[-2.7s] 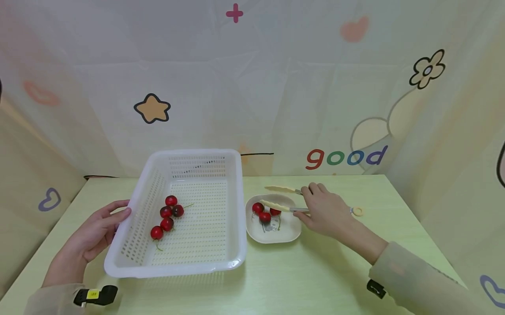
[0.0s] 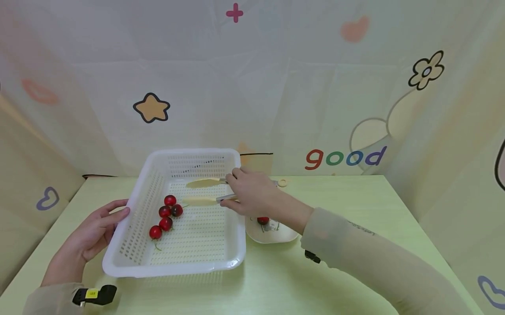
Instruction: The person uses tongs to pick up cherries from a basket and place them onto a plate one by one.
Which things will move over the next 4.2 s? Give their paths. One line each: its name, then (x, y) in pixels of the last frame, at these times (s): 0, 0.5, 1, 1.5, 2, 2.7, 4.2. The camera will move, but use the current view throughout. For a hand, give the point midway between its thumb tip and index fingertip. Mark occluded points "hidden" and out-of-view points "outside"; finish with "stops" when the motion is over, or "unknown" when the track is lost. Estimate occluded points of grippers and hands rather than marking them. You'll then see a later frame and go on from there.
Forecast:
cream-tipped metal tongs: (227, 189) (216, 201) (209, 204) (205, 205) (204, 205) (218, 198) (255, 189)
dark red cherry: (177, 210) (177, 210) (177, 210) (177, 211) (174, 210) (178, 199) (208, 182)
right hand: (231, 191) (223, 201) (216, 204) (213, 206) (212, 206) (222, 199) (255, 191)

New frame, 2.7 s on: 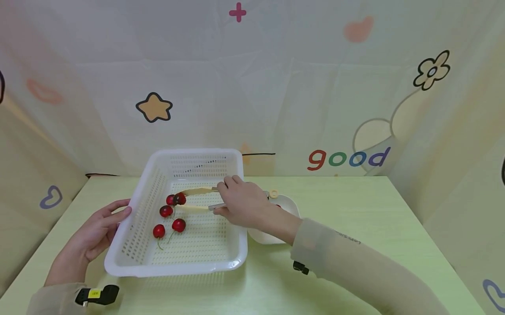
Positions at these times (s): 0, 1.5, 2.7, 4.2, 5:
cream-tipped metal tongs: (219, 198) (257, 189) (281, 192) (302, 212) (304, 214)
dark red cherry: (180, 199) (210, 182) (235, 178) (263, 204) (264, 208)
right hand: (224, 199) (257, 191) (279, 194) (299, 212) (302, 214)

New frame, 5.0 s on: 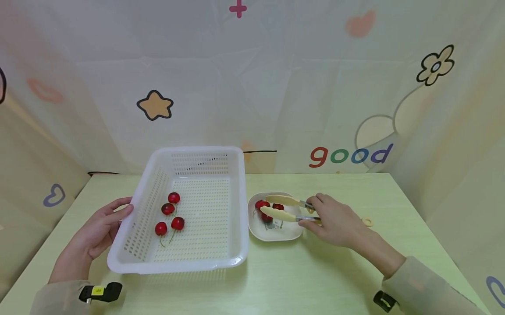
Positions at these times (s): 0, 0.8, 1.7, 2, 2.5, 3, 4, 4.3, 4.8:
cream-tipped metal tongs: (305, 212) (313, 204) (307, 202) (300, 195) (279, 189) (254, 193) (225, 206) (218, 211) (213, 213)
right hand: (303, 212) (309, 205) (303, 202) (296, 194) (278, 191) (257, 195) (230, 207) (226, 212) (220, 214)

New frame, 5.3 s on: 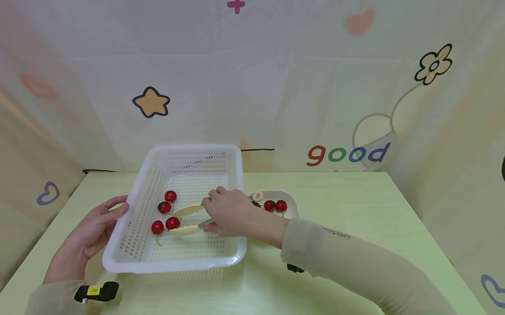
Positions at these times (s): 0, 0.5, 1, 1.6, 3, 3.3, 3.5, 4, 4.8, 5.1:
cream-tipped metal tongs: (207, 214) (206, 216) (210, 208) (218, 203) (256, 194) (263, 194) (271, 194) (284, 197) (298, 201) (301, 204)
red cherry: (173, 224) (172, 227) (170, 216) (173, 208) (208, 186) (214, 185) (223, 182) (238, 184) (255, 186) (259, 191)
right hand: (213, 214) (214, 216) (216, 208) (223, 203) (259, 196) (265, 196) (272, 196) (283, 200) (295, 200) (298, 205)

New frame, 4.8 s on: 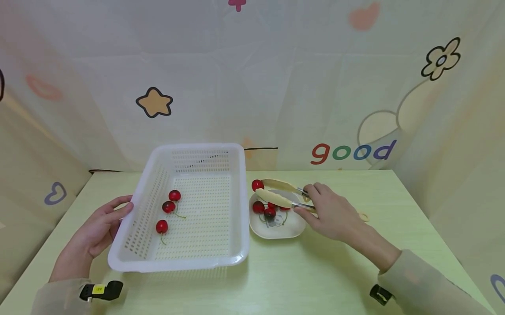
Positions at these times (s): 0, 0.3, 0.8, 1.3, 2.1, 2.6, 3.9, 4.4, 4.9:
cream-tipped metal tongs: (301, 199) (304, 202) (305, 206) (305, 205) (301, 193) (294, 191) (265, 197) (250, 198) (239, 195)
red cherry: (258, 186) (262, 190) (264, 195) (262, 202) stops
right hand: (299, 199) (302, 204) (303, 206) (302, 205) (299, 193) (292, 191) (265, 198) (252, 199) (241, 196)

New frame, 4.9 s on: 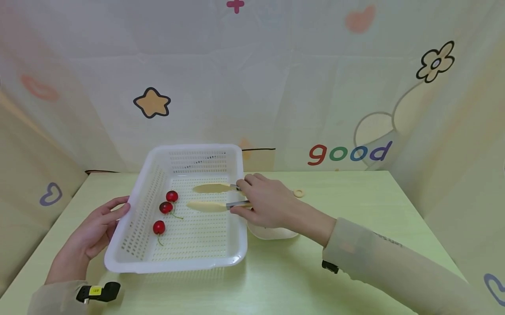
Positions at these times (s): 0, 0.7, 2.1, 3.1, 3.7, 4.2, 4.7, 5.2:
cream-tipped metal tongs: (237, 196) (227, 201) (218, 206) (203, 204) (195, 204) (195, 206) (197, 203) (205, 202)
right hand: (239, 196) (231, 203) (224, 206) (210, 205) (203, 205) (202, 206) (203, 203) (210, 203)

